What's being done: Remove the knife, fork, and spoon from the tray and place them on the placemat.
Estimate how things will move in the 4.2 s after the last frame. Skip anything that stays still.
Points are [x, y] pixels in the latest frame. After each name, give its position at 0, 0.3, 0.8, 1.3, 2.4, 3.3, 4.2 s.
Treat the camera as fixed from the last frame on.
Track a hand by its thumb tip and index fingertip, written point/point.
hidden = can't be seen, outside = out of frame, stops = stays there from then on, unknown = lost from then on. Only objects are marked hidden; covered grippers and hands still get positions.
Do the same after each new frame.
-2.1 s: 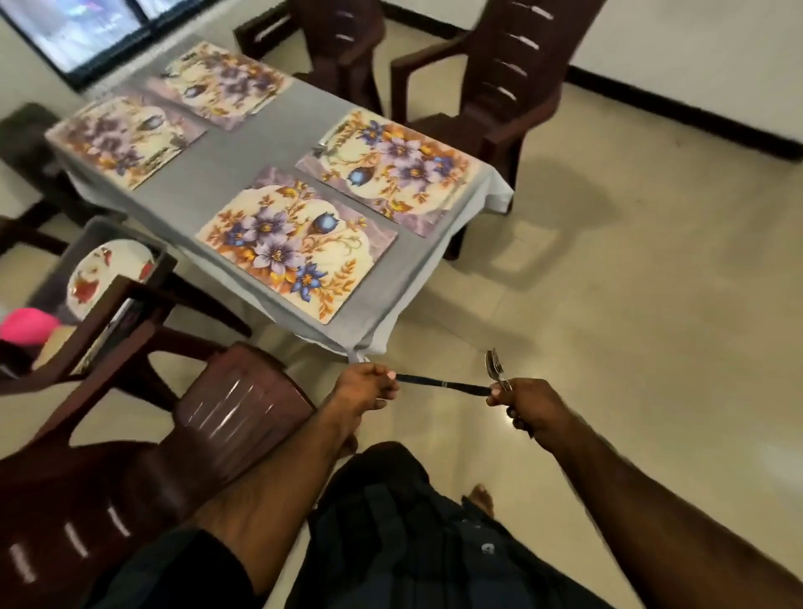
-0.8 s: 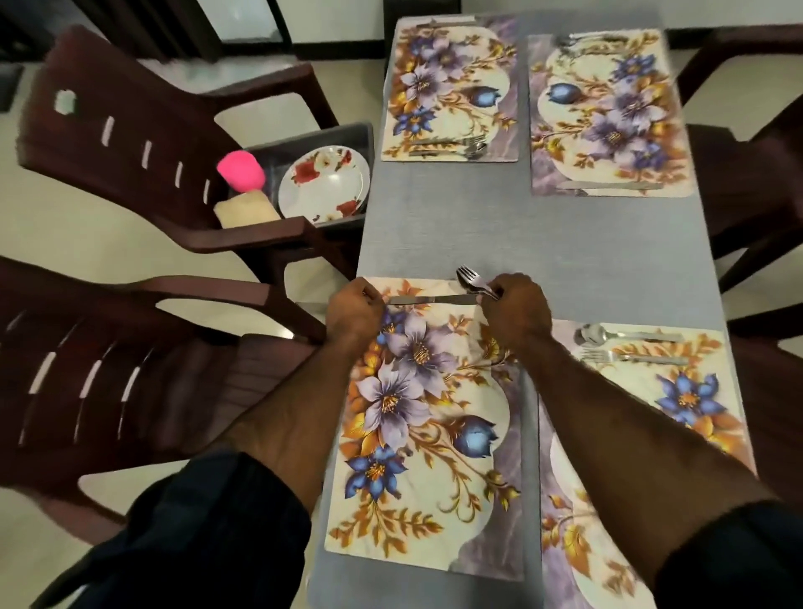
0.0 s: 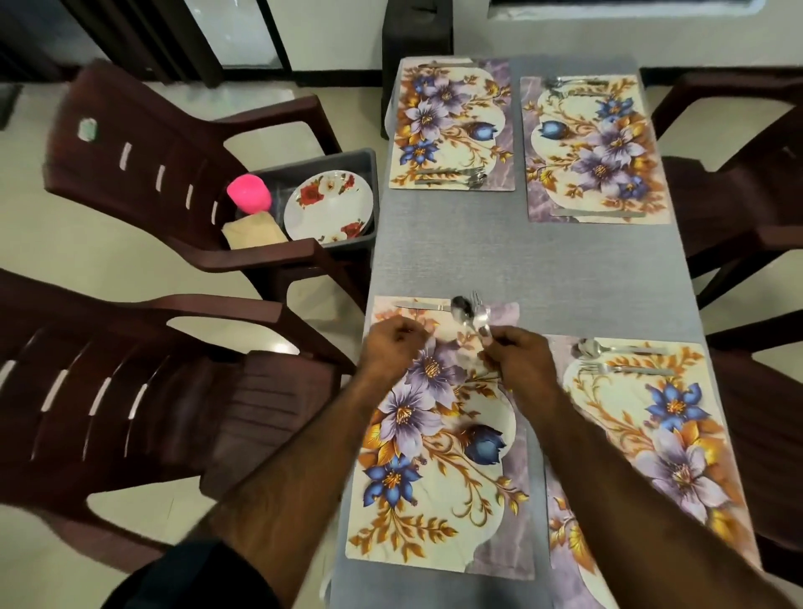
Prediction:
metal spoon: [472, 323] [429, 392] [431, 507] [451, 559] stops
metal fork: [484, 329] [462, 381] [480, 494] [506, 544] [477, 512] [442, 524] [447, 530]
left hand: [420, 336]/[425, 337] [421, 378]/[426, 382] [409, 516]/[418, 516] [413, 571]/[407, 553] [440, 543]/[443, 544] [409, 519]/[413, 513] [413, 552]/[410, 501]
right hand: [485, 343]/[483, 334] [456, 412]/[460, 402] [463, 519]/[483, 538] [496, 569]/[505, 594] [457, 513]/[458, 509] [486, 527]/[484, 519] [469, 552]/[492, 517]

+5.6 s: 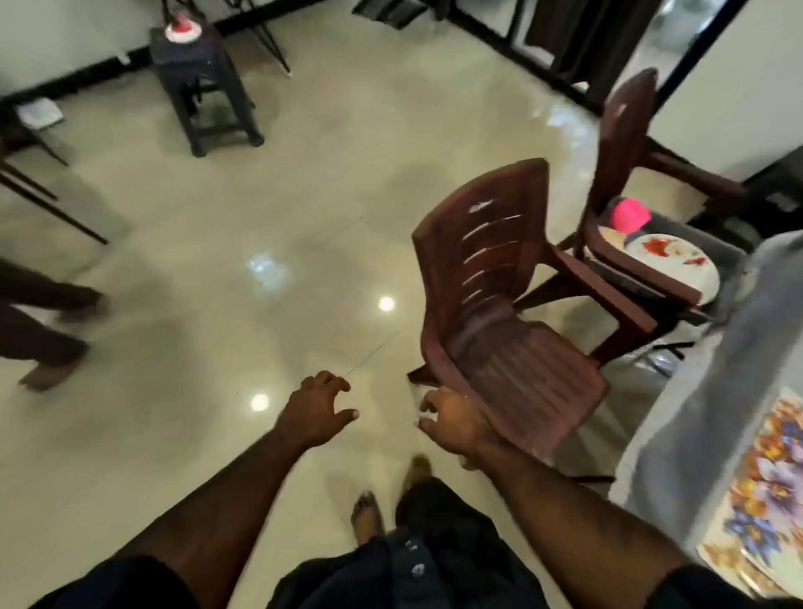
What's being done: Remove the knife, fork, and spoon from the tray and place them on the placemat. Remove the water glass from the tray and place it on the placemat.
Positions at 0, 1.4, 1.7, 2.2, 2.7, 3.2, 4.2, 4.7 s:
pink plastic bowls: [630, 216] [630, 216] [630, 216] [630, 216] [630, 216] [630, 216] [624, 221] [648, 230]
left hand: [361, 415]/[347, 392] [389, 90]/[388, 93] [438, 40]/[437, 42] [533, 7]/[532, 9] [638, 18]/[637, 15] [764, 68]/[763, 71] [692, 202]/[687, 214] [673, 223]/[664, 236]
right hand: [416, 419]/[425, 409] [433, 138]/[446, 149] [485, 77]/[494, 89] [563, 40]/[570, 52] [656, 64]/[658, 81] [741, 95]/[734, 108] [640, 210]/[616, 209] [660, 216]/[639, 222]

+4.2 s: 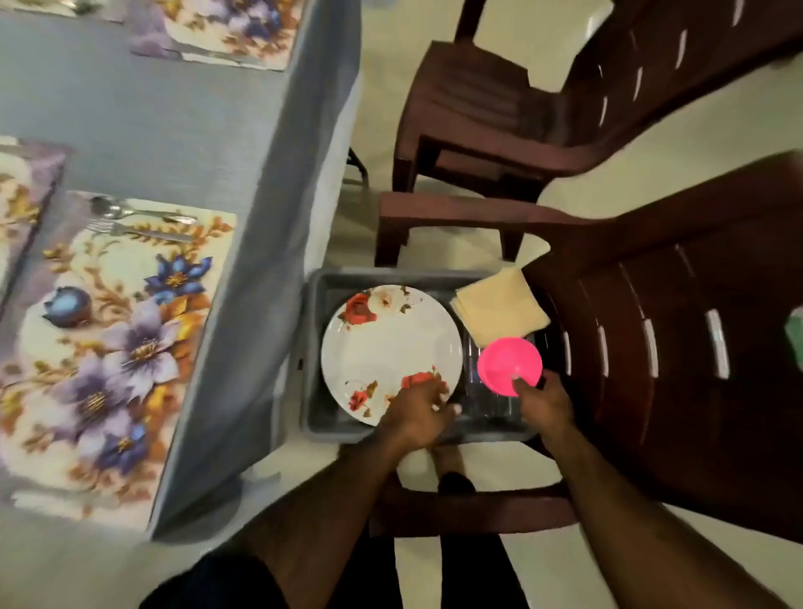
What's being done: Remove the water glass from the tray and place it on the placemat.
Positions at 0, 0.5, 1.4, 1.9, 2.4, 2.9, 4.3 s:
pink plastic bowls: [509, 365] [468, 375] [406, 390] stops
stack of beige napkins: [499, 306] [499, 306] [504, 307] [423, 306] [366, 315] stops
clear glass with blue sticker: hidden hidden hidden [477, 322] [477, 322] [486, 330] outside
clear glass with blue sticker: hidden hidden hidden [504, 319] [504, 319] [510, 333] outside
left hand: [459, 411]/[448, 397] [455, 375]/[449, 354] [479, 294]/[464, 298] [396, 316]/[391, 309] [436, 311]/[426, 283] [482, 329]/[472, 325] outside
right hand: [509, 380]/[534, 378] [475, 388]/[492, 369] [505, 336]/[501, 347] [431, 329]/[432, 331] [499, 322]/[512, 290] [515, 321]/[518, 316] outside

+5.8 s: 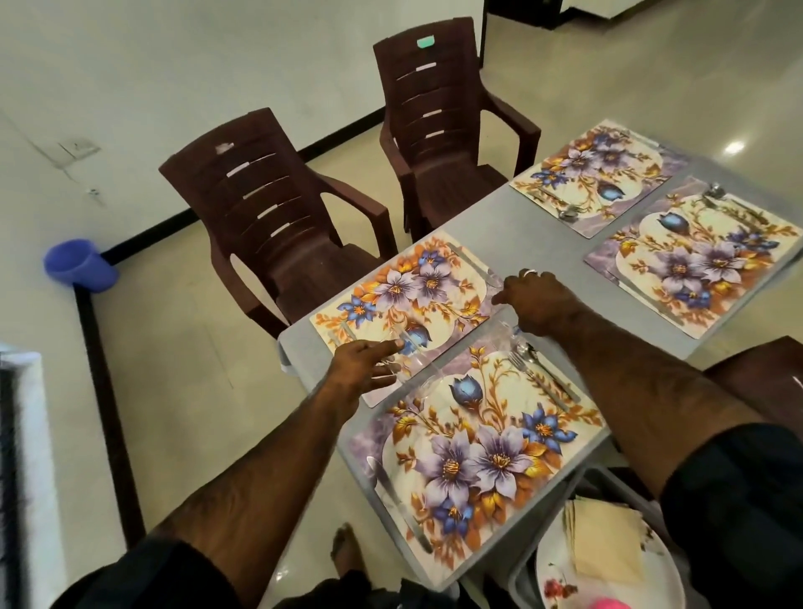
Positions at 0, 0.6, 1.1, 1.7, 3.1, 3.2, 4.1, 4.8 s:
clear glass with blue sticker: [404, 353] [395, 366] [365, 370] [285, 343] [371, 373] [369, 366] [361, 378] [361, 378]
left hand: [402, 342]/[394, 352] [401, 352]/[389, 359] [358, 358]/[353, 359] [206, 340]/[216, 346] [374, 326]/[394, 329] [370, 327]/[396, 326] [386, 310]/[410, 309] [432, 569]/[449, 557]
right hand: [521, 328]/[493, 299] [527, 329]/[494, 297] [374, 386]/[383, 351] [268, 360]/[284, 317] [346, 361]/[384, 372] [350, 353]/[386, 366] [336, 374]/[404, 402] outside

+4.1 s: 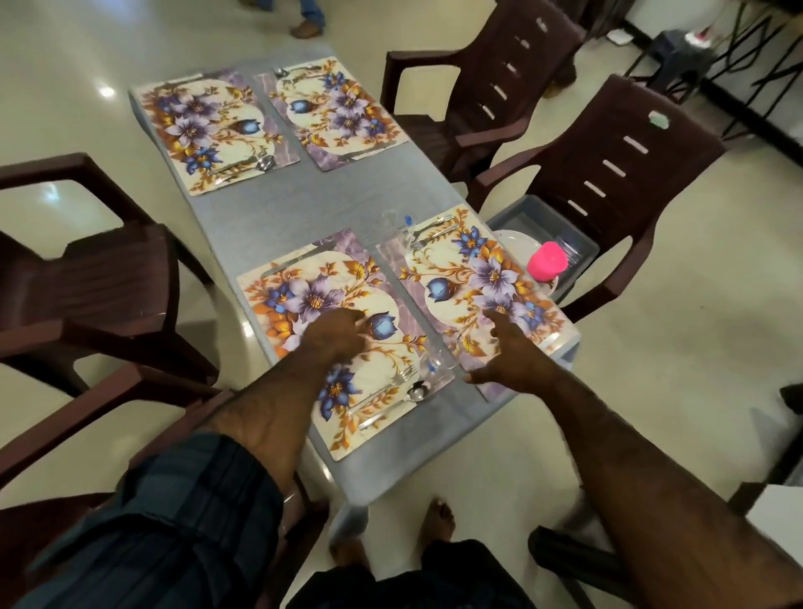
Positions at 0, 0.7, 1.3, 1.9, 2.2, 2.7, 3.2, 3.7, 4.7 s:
clear glass with blue sticker: hidden hidden [565, 248] [565, 248] [566, 244] [569, 235] [595, 207] [633, 367] outside
clear glass with blue sticker: hidden hidden [575, 241] [575, 241] [571, 245] [577, 233] [597, 190] [612, 310] outside
left hand: [366, 339]/[363, 316] [607, 296]/[593, 289] [608, 260]/[597, 261] [577, 222]/[573, 223] [565, 235]/[556, 237] [577, 232]/[574, 234] [599, 200]/[576, 202] [643, 358]/[613, 361] outside
right hand: [461, 379]/[487, 313] [638, 339]/[639, 308] [652, 269]/[647, 254] [589, 232]/[581, 227] [577, 229]/[560, 223] [587, 227]/[589, 222] [616, 173]/[593, 171] [621, 295]/[606, 311] outside

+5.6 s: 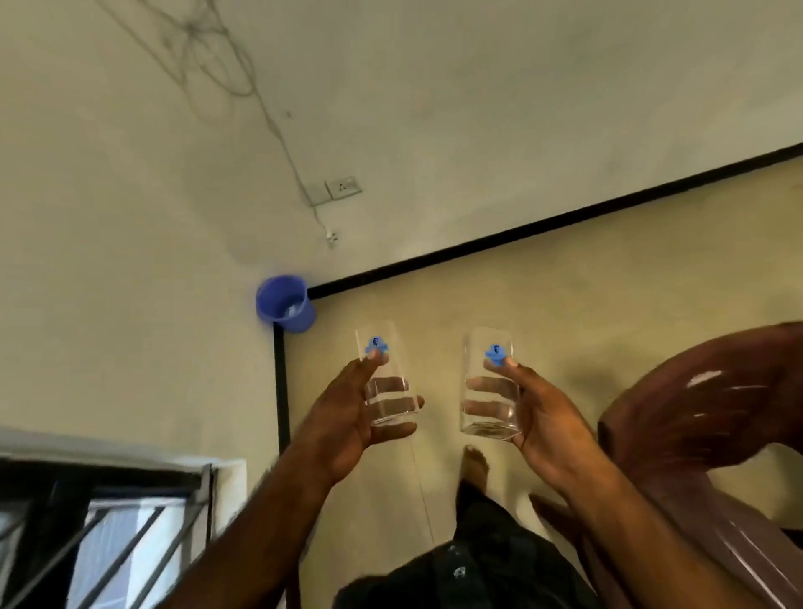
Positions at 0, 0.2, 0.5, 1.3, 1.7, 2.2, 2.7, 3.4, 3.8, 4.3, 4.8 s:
clear glass with blue sticker: [385, 373] [420, 233] [460, 130] [752, 10] outside outside outside outside hidden hidden hidden
clear glass with blue sticker: [491, 383] [500, 257] [531, 148] [793, 59] outside outside outside outside hidden hidden hidden
left hand: [381, 352]/[392, 358] [417, 228]/[421, 237] [460, 125]/[462, 148] [754, 8]/[740, 32] outside outside outside outside unknown
right hand: [507, 361]/[489, 365] [511, 241]/[499, 245] [534, 128]/[527, 154] outside/[792, 66] outside outside outside outside unknown

